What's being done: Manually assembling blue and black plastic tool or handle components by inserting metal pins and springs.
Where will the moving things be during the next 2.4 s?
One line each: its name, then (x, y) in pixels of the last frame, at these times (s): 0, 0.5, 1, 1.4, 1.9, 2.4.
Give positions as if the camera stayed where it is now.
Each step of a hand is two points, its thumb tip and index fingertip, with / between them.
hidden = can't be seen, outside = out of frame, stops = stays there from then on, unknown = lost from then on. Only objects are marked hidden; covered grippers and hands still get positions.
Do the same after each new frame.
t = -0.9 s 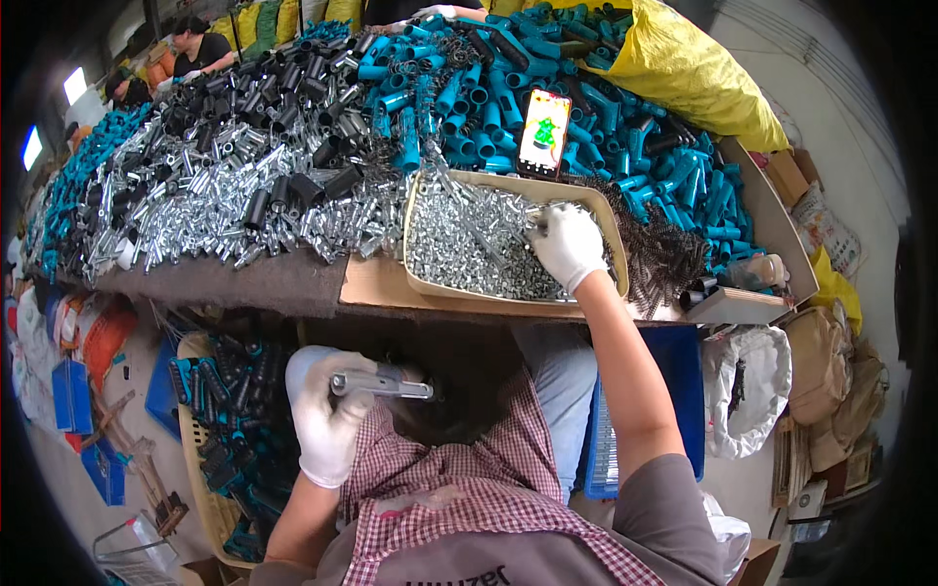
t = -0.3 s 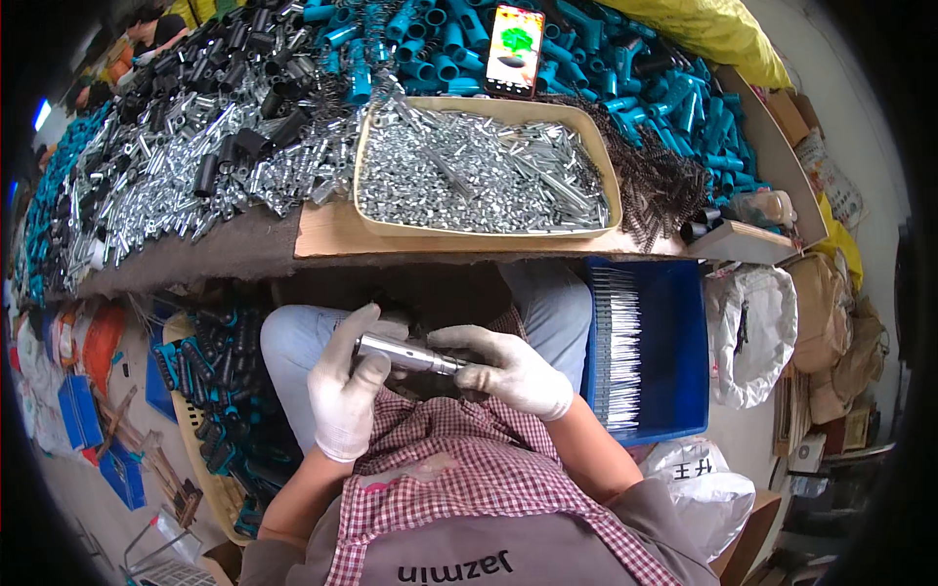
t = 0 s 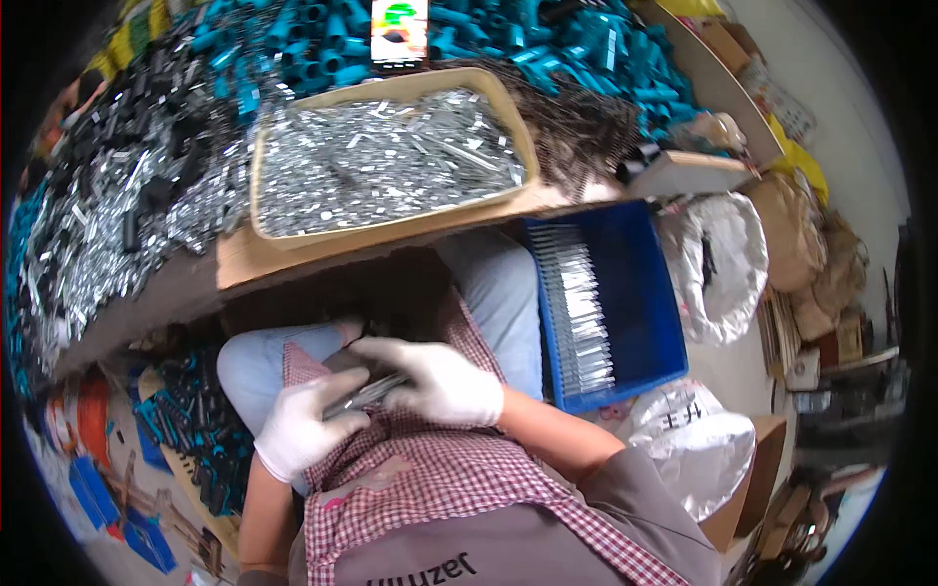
silver metal tubular tool body: (363, 396) (364, 390) (369, 382) (349, 358) (297, 378) (317, 396)
thin metal rod: hidden hidden hidden (407, 356) (359, 387) (397, 339)
left hand: (359, 419)/(352, 379) (360, 412)/(357, 384) (357, 402)/(358, 373) (355, 389)/(339, 349) (301, 397)/(296, 369) (324, 417)/(305, 382)
right hand: (394, 400)/(363, 344) (558, 290)/(557, 280) (571, 295)/(571, 287) (428, 348)/(419, 330) (367, 399)/(357, 376) (411, 344)/(406, 335)

